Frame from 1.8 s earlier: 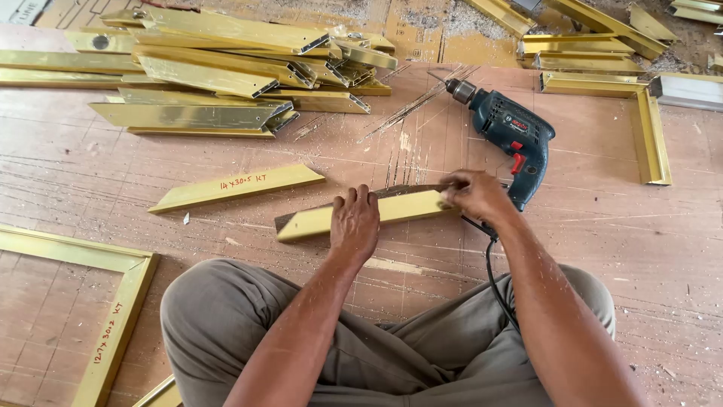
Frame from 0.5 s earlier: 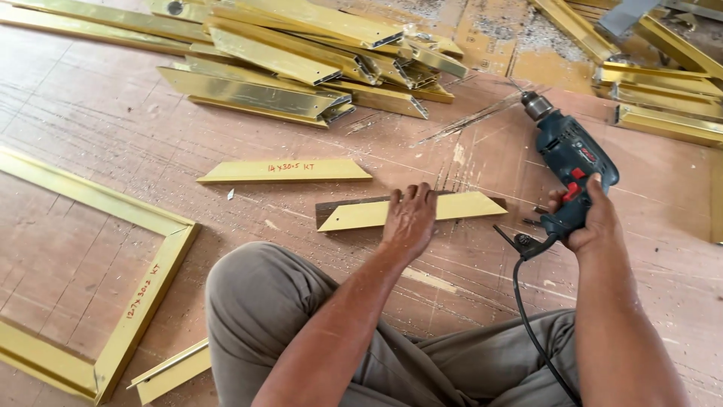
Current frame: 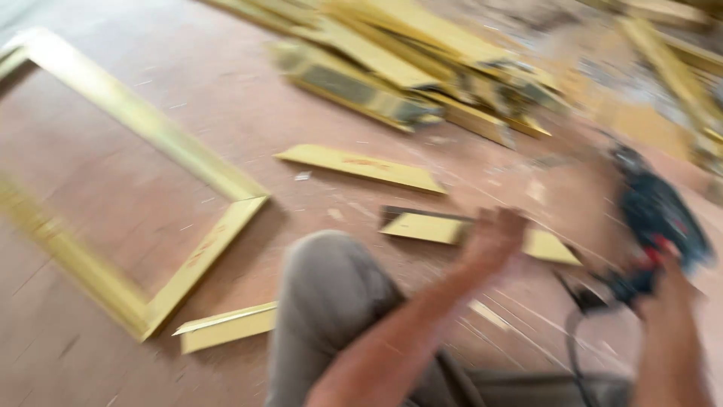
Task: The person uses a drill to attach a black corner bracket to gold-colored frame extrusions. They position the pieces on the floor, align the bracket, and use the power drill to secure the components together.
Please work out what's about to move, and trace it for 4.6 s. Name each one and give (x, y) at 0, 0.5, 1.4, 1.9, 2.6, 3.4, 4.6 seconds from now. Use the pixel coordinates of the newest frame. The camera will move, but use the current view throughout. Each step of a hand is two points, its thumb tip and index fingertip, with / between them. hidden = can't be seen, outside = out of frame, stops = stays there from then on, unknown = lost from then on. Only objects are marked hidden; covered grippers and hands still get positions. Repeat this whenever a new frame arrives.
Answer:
teal Bosch power drill: (657, 217) outside stops
gold mitred frame extrusion: (474, 237) hidden hidden hidden (535, 249) stops
black corner bracket: hidden outside outside outside outside (655, 248) (661, 249)
left hand: (514, 234)/(521, 210) (368, 200)/(352, 175) outside (225, 199)/(186, 185) (585, 235)/(588, 224) (574, 265)/(581, 253) (602, 276)/(610, 248)
right hand: (660, 230)/(645, 233) (277, 125)/(278, 103) outside (235, 172)/(237, 183) outside (640, 266)/(636, 259) (641, 265)/(636, 240)

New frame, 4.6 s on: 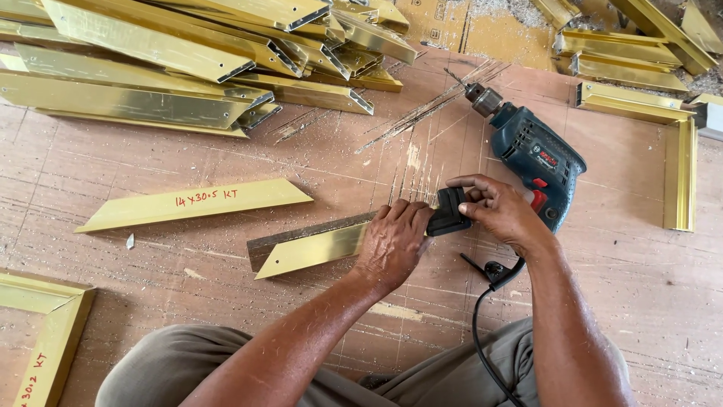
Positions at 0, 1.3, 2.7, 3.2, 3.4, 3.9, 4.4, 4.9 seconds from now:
gold mitred frame extrusion: (355, 240) (354, 242) (361, 239) (358, 238) (358, 237) (374, 239) stops
black corner bracket: (450, 213) (448, 206) (473, 193) (467, 203) (466, 193) (437, 188) (382, 165) (352, 149)
left hand: (430, 237)/(428, 207) (430, 233)/(426, 209) (411, 242)/(407, 202) (411, 243)/(409, 203) (411, 242)/(407, 202) (424, 189)/(417, 174) (361, 174)/(356, 152) (336, 154)/(325, 141)
right hand: (459, 210)/(451, 185) (448, 220)/(452, 179) (481, 194)/(481, 173) (474, 204)/(476, 184) (478, 196)/(478, 178) (451, 188)/(451, 165) (575, 195)/(594, 188) (570, 168)/(553, 187)

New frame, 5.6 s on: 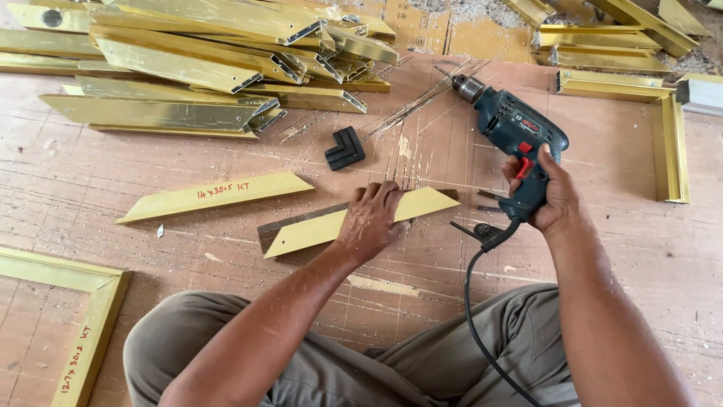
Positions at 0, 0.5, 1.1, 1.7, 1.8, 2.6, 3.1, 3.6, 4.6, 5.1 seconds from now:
teal Bosch power drill: (523, 128) (553, 121) (525, 141) (526, 148) (526, 148) (507, 151) (503, 153) (502, 152) (506, 150) (514, 147)
left hand: (407, 227)/(398, 192) (411, 224)/(399, 190) (426, 192)/(432, 185) (430, 199)/(440, 191) (431, 199)/(440, 190) (421, 223)/(404, 187) stops
right hand: (543, 146)/(521, 155) (572, 160)/(574, 145) (581, 162)/(590, 104) (573, 173)/(590, 116) (569, 175)/(590, 115) (546, 190)/(571, 99) (550, 186)/(569, 105) (538, 192)/(560, 101) (537, 190)/(557, 98) (542, 188)/(567, 98)

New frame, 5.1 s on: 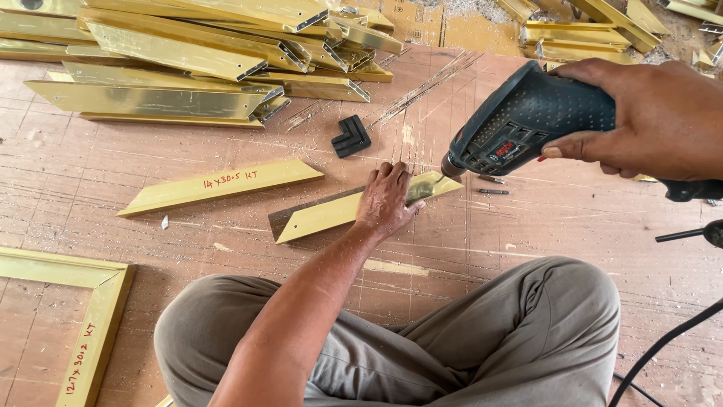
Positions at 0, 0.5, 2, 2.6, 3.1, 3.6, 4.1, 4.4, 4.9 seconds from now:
teal Bosch power drill: (542, 115) (541, 115) (612, 61) (511, 94) (525, 94) stops
gold mitred frame extrusion: (363, 207) (363, 207) (361, 207) (360, 201) (366, 208) (361, 210) (382, 192) (373, 178) (347, 177)
black corner bracket: (351, 138) (351, 138) (351, 138) (351, 138) (351, 138) (347, 135) (552, 94) (560, 103) (507, 112)
left hand: (423, 208)/(405, 173) (424, 207)/(404, 173) (422, 206)/(403, 172) (418, 200)/(402, 168) (427, 204)/(411, 172) (419, 208)/(407, 172) (420, 170)/(411, 158) (407, 160)/(408, 156) (387, 143)/(389, 152)
right hand: (555, 159)/(571, 79) (553, 159)/(568, 81) (631, 82)/(623, 94) (535, 115)/(515, 121) (443, 117)/(454, 109) (341, 141)/(358, 128) (549, 104)/(558, 77) (552, 118)/(566, 98) (511, 130)/(518, 105)

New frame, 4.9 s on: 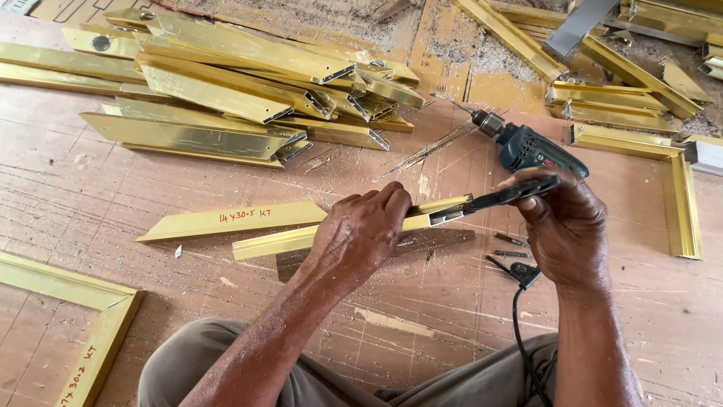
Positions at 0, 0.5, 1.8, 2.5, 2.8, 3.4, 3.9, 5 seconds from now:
gold mitred frame extrusion: (352, 230) (343, 235) (352, 230) (336, 238) (354, 235) (338, 233) (327, 224) (330, 217)
black corner bracket: (511, 194) (480, 203) (490, 254) (473, 238) (475, 249) (425, 157) (416, 143) (413, 157)
dark brown wooden block: (401, 245) (401, 245) (401, 245) (401, 245) (401, 245) (401, 245) (482, 219) (496, 182)
left hand: (396, 199)/(398, 208) (394, 215)/(394, 211) (419, 228)/(408, 230) (393, 223)/(400, 229) (410, 238)/(419, 233) (409, 225)/(385, 197) (403, 206)/(373, 172) (377, 192)/(370, 176)
right hand: (524, 204)/(532, 179) (498, 208)/(494, 196) (573, 184)/(468, 177) (615, 178)/(518, 163) (552, 187)/(468, 176) (441, 252)/(440, 213) (541, 234)/(537, 213) (526, 247)/(549, 199)

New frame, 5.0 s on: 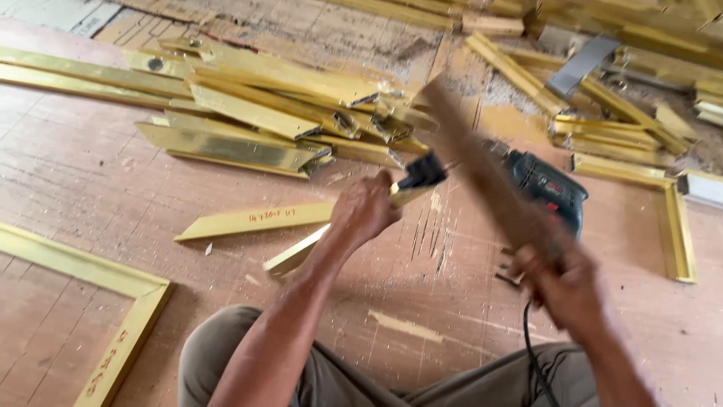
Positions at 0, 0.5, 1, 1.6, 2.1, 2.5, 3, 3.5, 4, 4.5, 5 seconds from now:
gold mitred frame extrusion: (345, 227) (348, 239) (339, 235) (345, 239) (359, 242) (351, 216) (343, 219) (343, 222) (378, 247) (450, 280) (423, 251)
black corner bracket: (423, 172) (426, 180) (428, 180) (420, 184) (434, 187) (445, 174) (436, 184) (435, 181) (475, 204) (494, 179) (448, 170)
dark brown wooden block: (495, 190) (608, 156) (670, 210) (521, 215) (572, 204) (573, 221) (491, 237) (564, 212) (566, 206) (555, 146) (497, 124)
left hand: (388, 205)/(383, 191) (406, 216)/(395, 194) (405, 220)/(393, 195) (407, 225)/(392, 198) (398, 231)/(386, 217) (388, 219)/(375, 198) (380, 217)/(376, 196) (379, 219)/(373, 202) (421, 255)/(408, 222) (485, 243)/(463, 238) (446, 225)/(429, 226)
right hand: (523, 254)/(542, 213) (603, 211)/(610, 200) (645, 218)/(640, 215) (521, 273)/(539, 239) (524, 259)/(562, 223) (550, 259)/(579, 227) (500, 276)/(510, 250) (536, 257)/(557, 228) (507, 248)/(542, 221) (520, 203)/(519, 175) (470, 198)/(476, 167)

